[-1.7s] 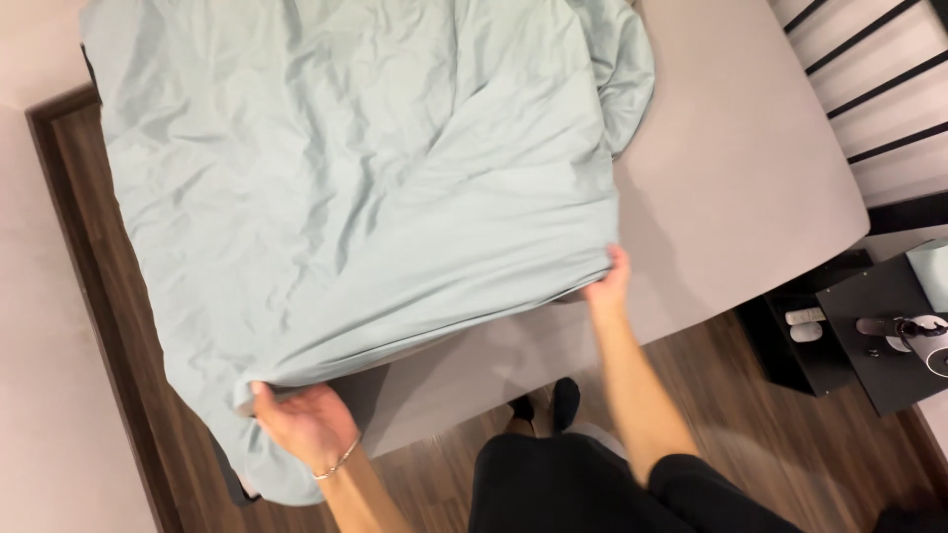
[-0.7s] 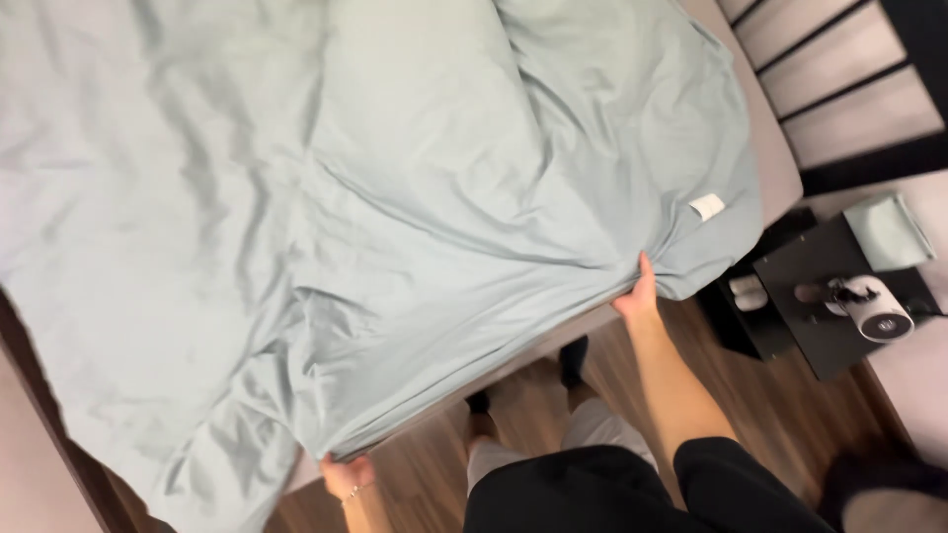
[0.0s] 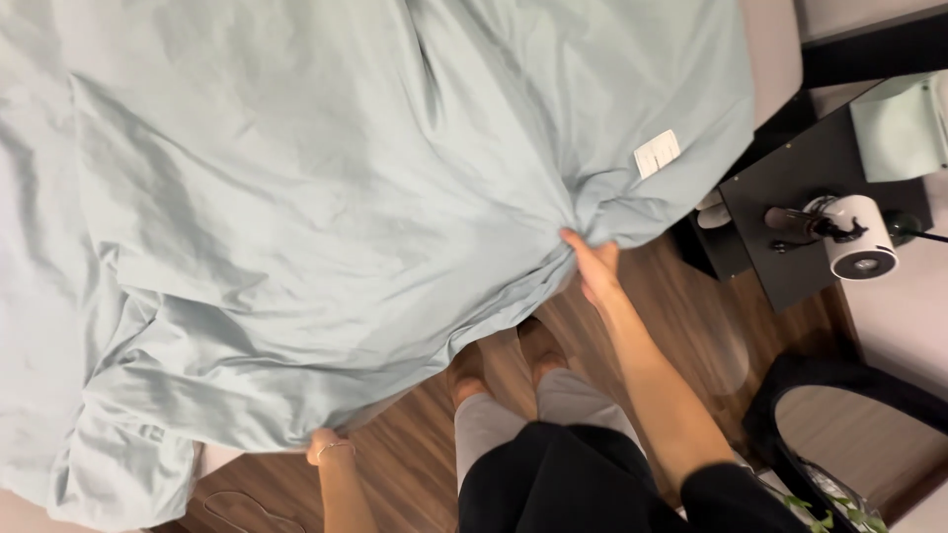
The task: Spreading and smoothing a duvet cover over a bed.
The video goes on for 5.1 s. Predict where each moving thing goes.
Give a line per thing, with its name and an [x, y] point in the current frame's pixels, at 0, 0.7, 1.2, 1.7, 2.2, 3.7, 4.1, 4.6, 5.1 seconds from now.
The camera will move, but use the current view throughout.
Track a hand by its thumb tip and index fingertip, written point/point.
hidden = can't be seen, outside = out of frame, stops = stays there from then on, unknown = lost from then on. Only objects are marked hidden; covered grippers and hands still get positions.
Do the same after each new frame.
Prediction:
light blue duvet with grey underside: [326, 185] [395, 176] [398, 166] [369, 180] [373, 184] [390, 191] [379, 192] [368, 183] [359, 175]
left hand: [314, 409]/[312, 405] [570, 172]/[559, 184] [578, 205]/[565, 200] [445, 148]/[439, 161] [495, 219]/[490, 221] [578, 256]/[570, 273] [548, 251]/[535, 248] [527, 203]/[508, 225] [427, 328]/[432, 305]
right hand: [560, 239]/[570, 232] [691, 238]/[655, 206] [566, 269]/[553, 254] [568, 275]/[553, 262] [575, 260]/[571, 244] [563, 304]/[557, 279] [582, 292]/[562, 280] [600, 283]/[586, 292] [606, 251]/[596, 242]

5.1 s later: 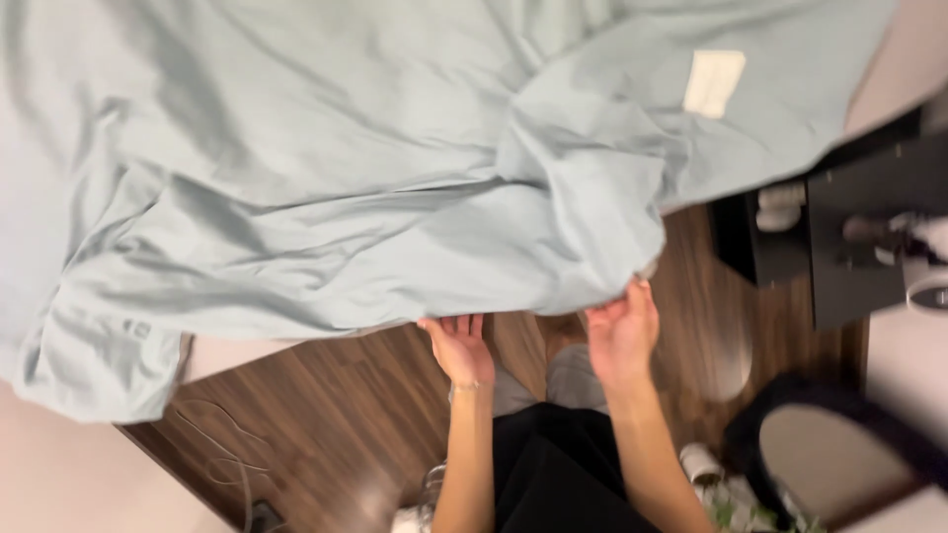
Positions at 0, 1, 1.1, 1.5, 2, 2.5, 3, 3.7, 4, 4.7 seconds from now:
light blue duvet with grey underside: [385, 141] [352, 109] [365, 99] [370, 66] [305, 70] [310, 39] [269, 42] outside hidden outside
left hand: [424, 316]/[435, 295] [334, 282]/[338, 264] [361, 278]/[371, 260] [373, 263]/[379, 243] [351, 267]/[359, 252] [319, 279]/[333, 253] [272, 280]/[287, 272] [73, 91]/[113, 108] unknown
right hand: [632, 272]/[623, 260] [768, 129]/[740, 102] [755, 151]/[733, 130] [768, 149]/[741, 137] [719, 124]/[701, 108] [730, 113]/[703, 112] [711, 135]/[684, 124] outside unknown

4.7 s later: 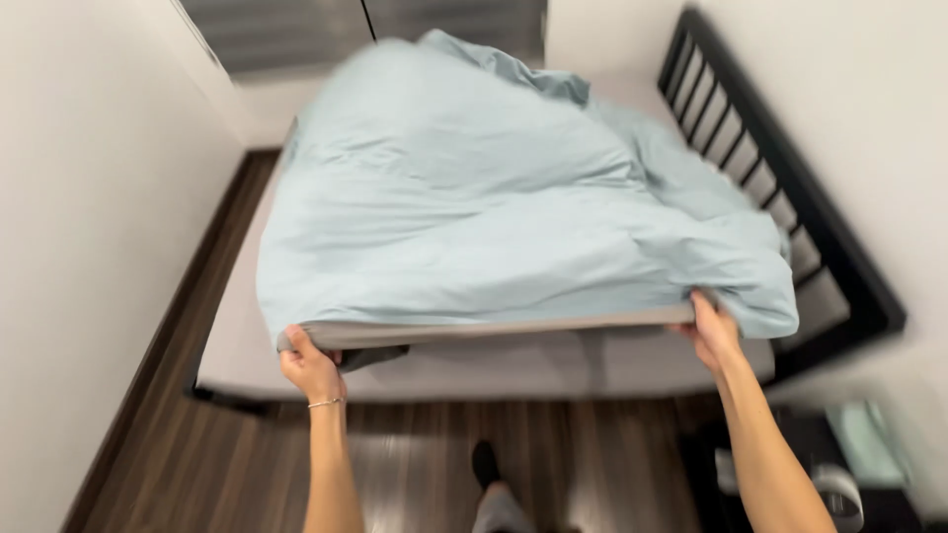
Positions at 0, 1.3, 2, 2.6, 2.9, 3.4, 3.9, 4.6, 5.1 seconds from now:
light blue duvet with grey underside: [496, 200] [490, 265] [464, 249] [502, 214] [490, 242] [519, 276] [507, 279] [502, 278] [512, 277]
left hand: [291, 329]/[310, 335] [352, 429]/[357, 431] [300, 243]/[302, 260] [341, 276]/[344, 274] [380, 361]/[383, 367] [447, 407]/[453, 411] [448, 409]/[456, 414] [448, 420]/[456, 429] [455, 408]/[462, 417]
right hand: [707, 280]/[707, 279] [702, 389]/[694, 387] [693, 221]/[672, 211] [706, 272]/[696, 279] [686, 328]/[678, 336] [464, 397]/[463, 390] [469, 402]/[476, 399] [461, 413]/[465, 409] [469, 404]/[479, 400]

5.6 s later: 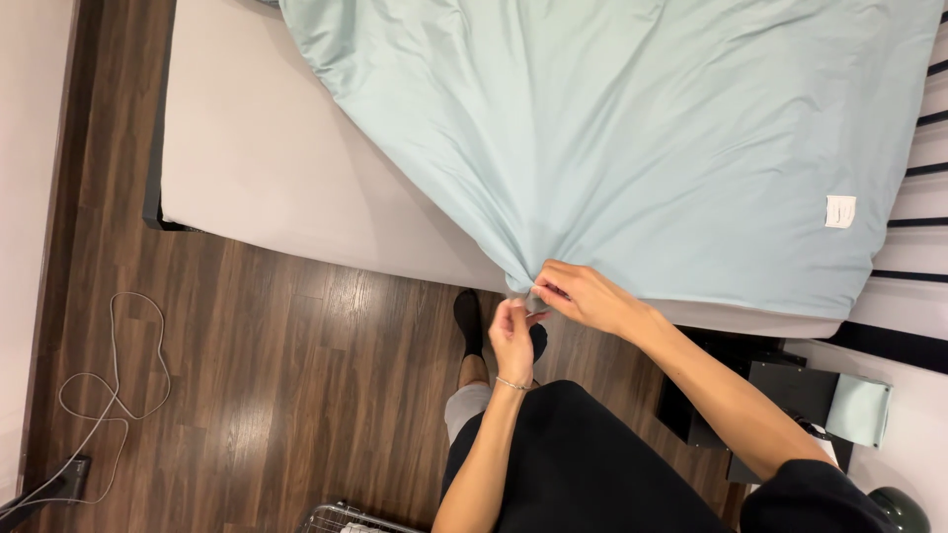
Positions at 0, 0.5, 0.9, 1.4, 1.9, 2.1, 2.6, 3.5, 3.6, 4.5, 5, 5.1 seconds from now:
light blue duvet with grey underside: [630, 118] [617, 125] [627, 126] [619, 132] [622, 121] [616, 115] [596, 84] [633, 116] [626, 114] [590, 184] [562, 169] [559, 177]
left hand: [517, 301]/[527, 309] [502, 258]/[524, 248] [482, 265]/[498, 256] [476, 268]/[486, 265] [499, 270]/[505, 271] [500, 272]/[509, 265] [514, 252]/[524, 239] [465, 294]/[476, 278] [464, 298]/[474, 283] [329, 303]/[338, 294] [337, 327]/[353, 314] [340, 324]/[357, 308]
right hand: [537, 293]/[549, 294] [543, 286]/[553, 284] [546, 278]/[552, 278] [629, 296]/[609, 286] [627, 287]/[618, 273] [685, 279]/[669, 255] [787, 283]/[763, 249] [706, 309]/[689, 289] [696, 313]/[682, 295] [633, 314]/[620, 307] [662, 319]/[655, 305] [683, 306]/[669, 284]

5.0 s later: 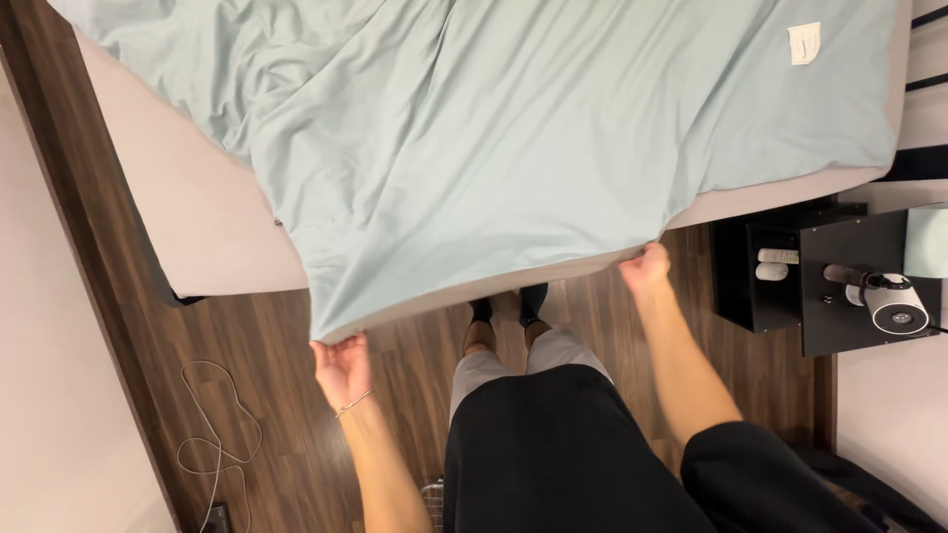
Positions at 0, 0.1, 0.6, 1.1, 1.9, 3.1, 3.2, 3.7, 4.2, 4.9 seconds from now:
light blue duvet with grey underside: [496, 111] [494, 121] [471, 96] [511, 124] [465, 171] [402, 181] [403, 181] [398, 187] stops
left hand: [308, 345]/[321, 327] [311, 340]/[325, 319] [171, 199]/[142, 196] [266, 287]/[255, 291] [417, 294]/[416, 291] [411, 319]/[412, 308] [410, 320]/[410, 307] [409, 314]/[410, 299] [395, 309]/[394, 306] [400, 318]/[407, 318]
right hand: [646, 240]/[636, 227] [662, 221]/[644, 202] [789, 155]/[805, 137] [712, 244]/[719, 235] [467, 302]/[470, 281] [399, 335]/[402, 333] [399, 334]/[401, 329] [396, 317]/[409, 292] [402, 326]/[407, 321] [406, 329]/[405, 318]

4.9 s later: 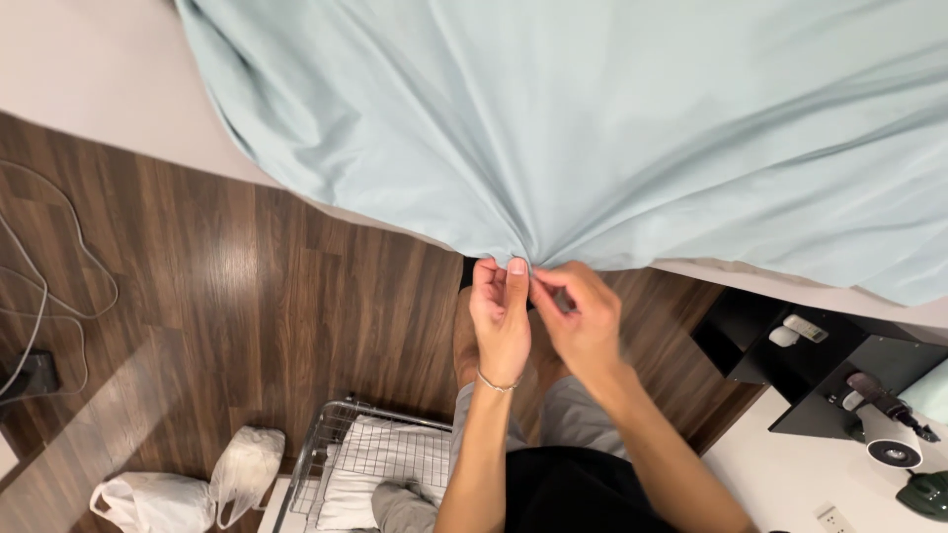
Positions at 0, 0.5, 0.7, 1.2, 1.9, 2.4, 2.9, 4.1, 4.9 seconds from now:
light blue duvet with grey underside: [570, 104] [575, 101] [578, 102] [542, 90] [568, 87] [588, 55] [637, 30] [614, 36] [575, 72]
left hand: [515, 265]/[517, 265] [493, 264]/[490, 242] [469, 261]/[471, 235] [423, 259]/[432, 237] [387, 254]/[404, 227] [381, 245]/[395, 240] [360, 225]/[369, 213] [344, 242]/[356, 224] [342, 262]/[356, 249]
right hand: [527, 281]/[536, 270] [535, 289]/[548, 276] [612, 265]/[589, 259] [657, 247]/[629, 222] [673, 251]/[656, 227] [687, 254]/[670, 245] [736, 249]/[726, 230] [646, 254]/[646, 243] [671, 259]/[662, 242]

